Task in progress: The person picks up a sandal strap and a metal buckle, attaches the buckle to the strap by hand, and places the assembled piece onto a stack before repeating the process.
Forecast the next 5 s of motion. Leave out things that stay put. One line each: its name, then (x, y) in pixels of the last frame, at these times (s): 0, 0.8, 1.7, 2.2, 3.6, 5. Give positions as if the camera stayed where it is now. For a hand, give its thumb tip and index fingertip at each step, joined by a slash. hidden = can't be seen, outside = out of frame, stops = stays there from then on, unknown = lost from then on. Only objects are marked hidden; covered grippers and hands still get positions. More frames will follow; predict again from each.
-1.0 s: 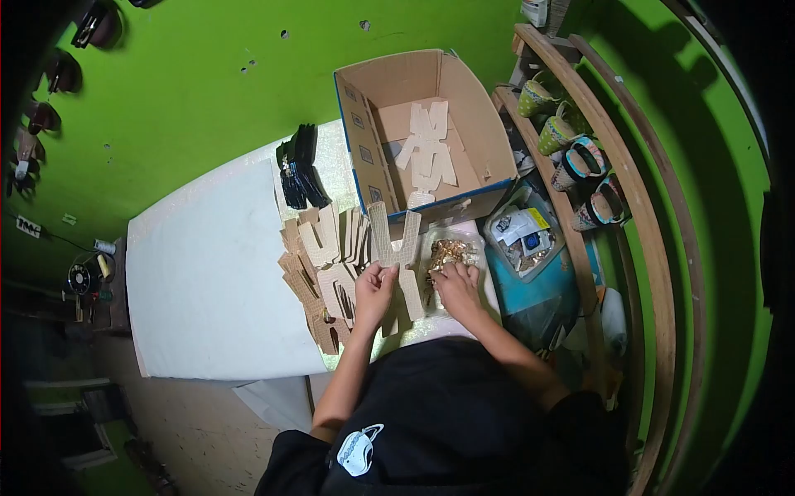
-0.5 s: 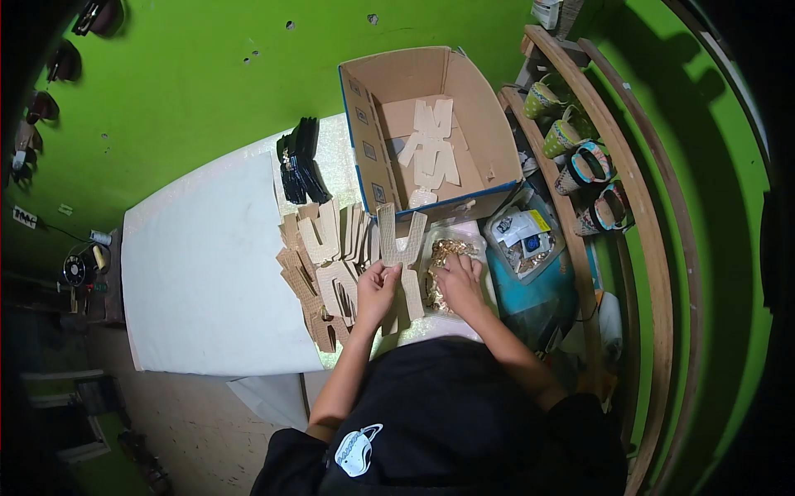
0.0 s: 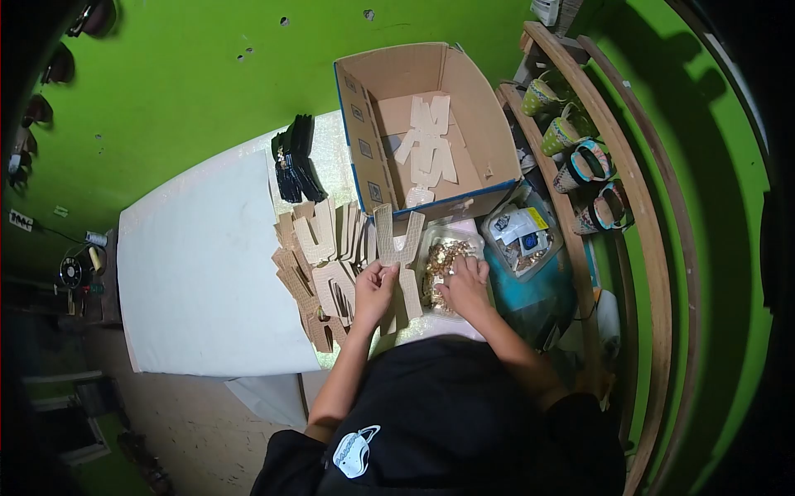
beige H-shaped woven sandal strap: (395, 258) (397, 259) (396, 259) (397, 259) (400, 264) (414, 285)
small gold metal buckle: hidden hidden (444, 264) (442, 258) (452, 271) (423, 288)
left hand: (396, 267)/(398, 273) (398, 267)/(398, 273) (398, 268)/(397, 274) (398, 268)/(399, 272) (395, 272)/(399, 284) (417, 293)/(418, 289)
right hand: (441, 286)/(449, 278) (438, 283)/(443, 276) (449, 266)/(450, 265) (449, 264)/(444, 257) (455, 276)/(453, 270) (431, 285)/(429, 280)

